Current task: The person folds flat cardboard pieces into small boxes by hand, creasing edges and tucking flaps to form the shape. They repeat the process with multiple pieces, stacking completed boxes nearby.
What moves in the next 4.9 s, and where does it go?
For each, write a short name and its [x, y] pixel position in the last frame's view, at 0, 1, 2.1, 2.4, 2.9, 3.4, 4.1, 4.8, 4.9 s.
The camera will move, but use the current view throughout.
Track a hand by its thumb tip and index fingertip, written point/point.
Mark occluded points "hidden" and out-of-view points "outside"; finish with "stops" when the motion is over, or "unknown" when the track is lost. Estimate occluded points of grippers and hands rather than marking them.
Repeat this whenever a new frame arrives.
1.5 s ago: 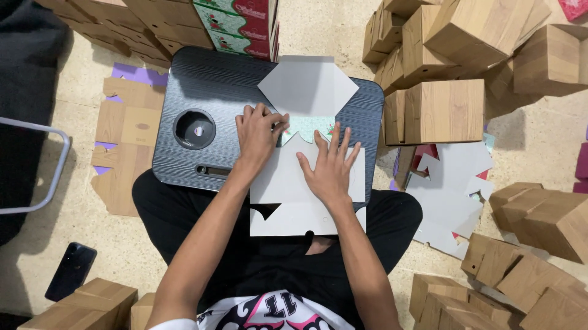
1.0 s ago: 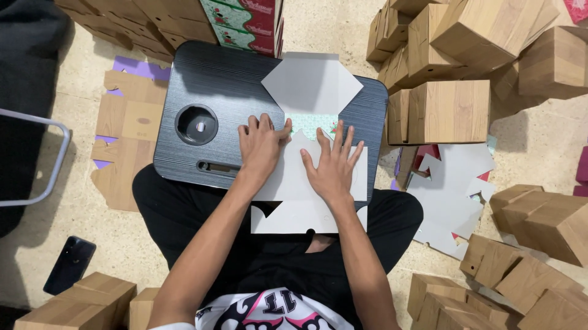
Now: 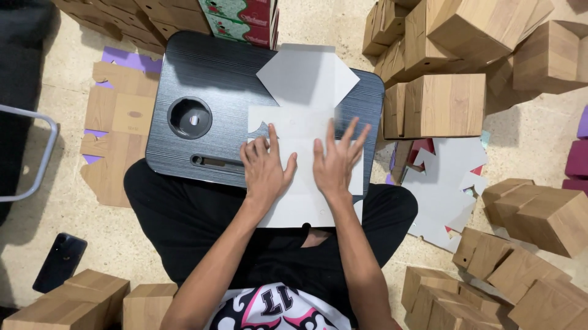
white die-cut box blank with red and green print: [306, 140] [308, 141] [313, 133] stops
left hand: [295, 155]/[274, 127] [329, 192]/[337, 164] unknown
right hand: [314, 141]/[324, 128] [338, 187]/[362, 171] [342, 197]/[365, 180] [342, 182]/[365, 162] [359, 149]/[381, 129] [368, 146]/[393, 127] [360, 151]/[381, 129] [361, 169]/[347, 145] [345, 173]/[334, 150]

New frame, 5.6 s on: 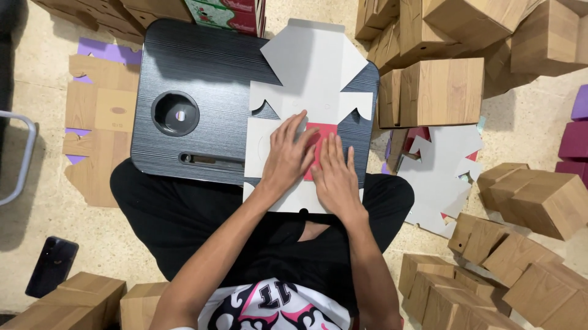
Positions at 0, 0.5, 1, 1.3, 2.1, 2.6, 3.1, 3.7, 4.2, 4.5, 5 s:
left hand: [313, 146]/[318, 129] [309, 146]/[318, 133] [286, 190]/[285, 170] [256, 182]/[240, 161] [292, 143]/[294, 128] [294, 162]/[294, 139] [293, 190]/[289, 167] [312, 185]/[317, 163] [271, 187]/[269, 166] [285, 229]/[298, 185] [278, 173]/[277, 166]
right hand: [310, 166]/[322, 141] [313, 157]/[322, 130] [310, 158]/[321, 130] [310, 158]/[322, 131] [300, 162]/[321, 131] [315, 158]/[321, 132] [314, 158]/[322, 132] [327, 175]/[320, 165] [349, 191]/[345, 178] [323, 210]/[324, 186] [341, 181]/[348, 161]

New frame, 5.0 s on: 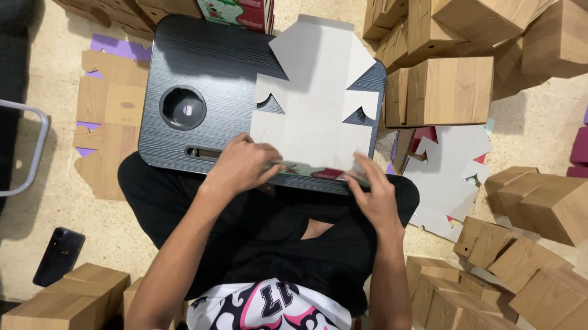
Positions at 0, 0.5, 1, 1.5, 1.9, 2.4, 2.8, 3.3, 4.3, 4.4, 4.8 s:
white die-cut box blank with red and green print: [314, 114] [314, 112] [314, 111] [313, 112] [313, 114] [300, 113] [291, 126] [294, 134] [310, 118] stops
left hand: [281, 168]/[281, 161] [281, 175]/[297, 156] [287, 194]/[295, 169] [276, 188]/[271, 157] [273, 181]/[266, 152] [298, 205]/[309, 197] [274, 210]/[275, 213] [229, 202]/[234, 201] [241, 147]/[233, 120] [240, 149]/[233, 117] [237, 151]/[232, 112]
right hand: [344, 177]/[352, 156] [303, 197]/[310, 169] [283, 207]/[293, 170] [332, 194]/[333, 166] [352, 187]/[359, 167] [319, 208]/[322, 210] [350, 169]/[350, 155] [336, 173]/[325, 171] [295, 156]/[299, 153] [268, 151]/[275, 134] [234, 152]/[245, 110]

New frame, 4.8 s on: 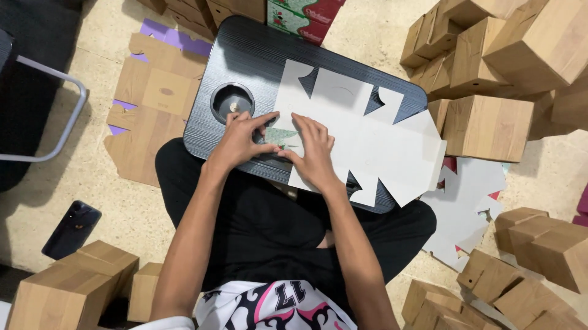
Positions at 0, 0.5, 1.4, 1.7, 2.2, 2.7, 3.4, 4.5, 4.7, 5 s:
left hand: [275, 154]/[277, 117] [279, 149]/[277, 109] [266, 120]/[272, 107] [295, 134]/[276, 104] [314, 86]/[285, 63] [302, 80]/[282, 63] [310, 85]/[311, 53] [315, 73]/[318, 50] [309, 66]/[314, 59] [292, 99]/[297, 92]
right hand: [275, 155]/[292, 116] [281, 150]/[294, 111] [288, 164]/[282, 161] [288, 166]/[286, 162] [302, 151]/[304, 155] [303, 150]/[303, 153] stops

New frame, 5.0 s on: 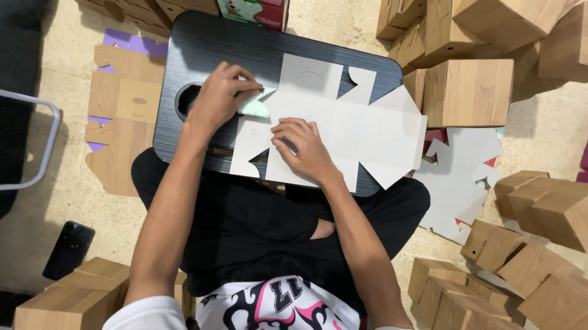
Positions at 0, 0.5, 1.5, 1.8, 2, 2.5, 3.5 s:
left hand: [256, 91]/[260, 83] [261, 107]/[269, 88] [289, 151]/[286, 107] [291, 198]/[303, 148] [288, 187]/[299, 152] [295, 152]/[294, 150] [300, 146]/[294, 145]
right hand: [273, 142]/[273, 143] [271, 141]/[271, 143] [308, 118]/[297, 118] [319, 114]/[310, 109] [338, 115]/[328, 106] [341, 202]/[345, 180] [343, 183]/[351, 169]

